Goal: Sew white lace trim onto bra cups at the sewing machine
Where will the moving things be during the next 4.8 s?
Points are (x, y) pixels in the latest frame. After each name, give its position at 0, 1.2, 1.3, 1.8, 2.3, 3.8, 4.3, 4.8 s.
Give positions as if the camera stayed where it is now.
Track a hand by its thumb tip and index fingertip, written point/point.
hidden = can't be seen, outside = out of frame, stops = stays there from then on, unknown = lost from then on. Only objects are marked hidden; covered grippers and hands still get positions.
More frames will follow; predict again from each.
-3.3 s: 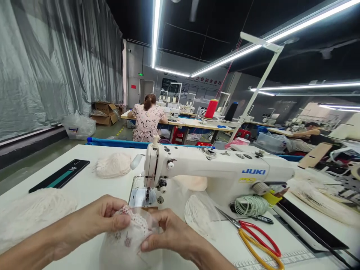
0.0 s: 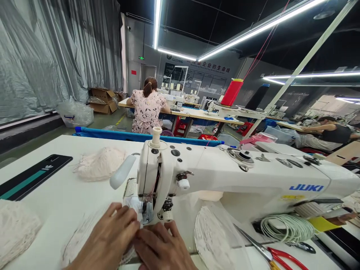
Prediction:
white lace bra cup: (110, 224) (110, 221) (114, 209) (117, 204) (117, 205) hidden hidden (225, 248)
white lace bra cup: (217, 238) (217, 238) (217, 238) (217, 238) (217, 238) (217, 238) outside outside
left hand: (131, 220)/(135, 230) (137, 224)/(145, 221) (135, 217)/(142, 223) (136, 219)/(143, 225) (133, 228)/(149, 227) unknown
right hand: (134, 253)/(138, 243) (141, 259)/(148, 246) (137, 258)/(144, 237) (142, 241)/(144, 231) (149, 236)/(145, 237) outside/(181, 243) outside unknown

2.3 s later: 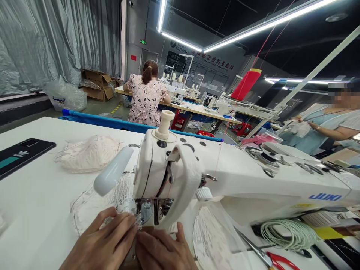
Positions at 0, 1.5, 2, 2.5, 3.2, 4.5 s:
white lace bra cup: (107, 202) hidden hidden (224, 250) stops
white lace bra cup: (215, 240) (215, 240) outside hidden outside outside
right hand: (145, 248)/(139, 244) outside/(179, 249) outside unknown

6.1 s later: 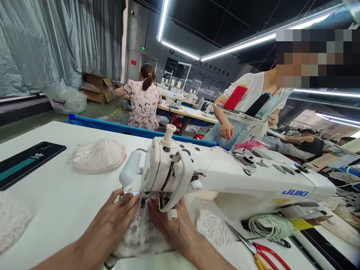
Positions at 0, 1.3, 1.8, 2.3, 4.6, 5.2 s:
white lace bra cup: (141, 232) (142, 218) (140, 217) (135, 196) outside (113, 267)
left hand: (131, 204)/(142, 206) (134, 241)/(143, 242) (134, 245)/(144, 240) (138, 229)/(147, 220) (126, 256)/(147, 255) (127, 218)/(136, 205)
right hand: (153, 210)/(149, 203) (151, 246)/(155, 254) (148, 245)/(156, 256) (139, 268)/(145, 213) outside (147, 269)/(143, 269)

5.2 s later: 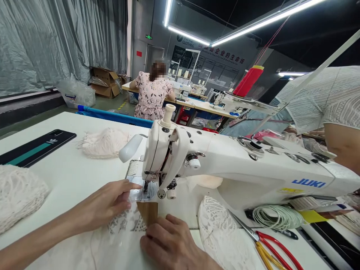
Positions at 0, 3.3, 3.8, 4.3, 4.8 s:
white lace bra cup: (118, 236) (126, 190) (121, 181) (117, 175) (112, 186)
right hand: (148, 240)/(144, 241) (145, 219)/(145, 202) (137, 246)/(145, 207) (140, 240)/(147, 204) unknown

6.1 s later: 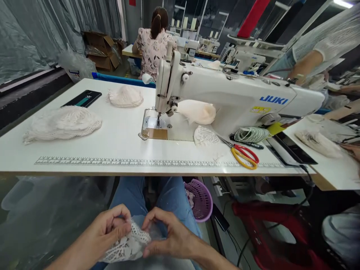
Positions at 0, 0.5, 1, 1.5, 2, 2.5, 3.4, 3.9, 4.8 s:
white lace bra cup: (128, 244) (143, 242) (143, 231) (145, 237) (146, 243) (144, 237) (146, 232) (150, 227) (149, 232)
left hand: (133, 219)/(127, 225) (143, 246)/(138, 244) (142, 224)/(131, 240) (143, 224)/(131, 237) (139, 237)/(139, 240) (146, 243)/(142, 240) (149, 228)/(142, 240) (145, 228)/(144, 232) (150, 221)/(145, 237)
right hand: (140, 262)/(143, 234) (152, 239)/(147, 241) (153, 235)/(154, 238) (152, 235)/(159, 241) (150, 244)/(147, 236) (152, 239)/(153, 239) (149, 241)/(152, 238) (156, 229)/(159, 231) (161, 242)/(157, 235)

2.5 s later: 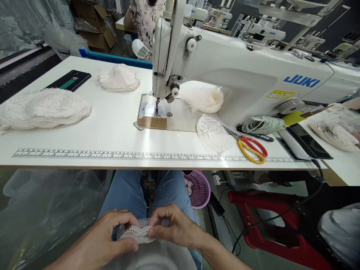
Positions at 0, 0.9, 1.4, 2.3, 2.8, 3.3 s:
white lace bra cup: (138, 235) (140, 231) (145, 224) (144, 231) (144, 220) (133, 212)
left hand: (140, 240)/(137, 236) (144, 226)/(136, 237) (140, 226)/(139, 228) (144, 220)/(139, 234) (147, 216)/(145, 223) (137, 196)/(133, 209)
right hand: (146, 241)/(148, 237) (142, 244)/(147, 236) (150, 229)/(155, 228) (155, 245)/(153, 233) (146, 219)/(152, 218) (139, 205)/(143, 207)

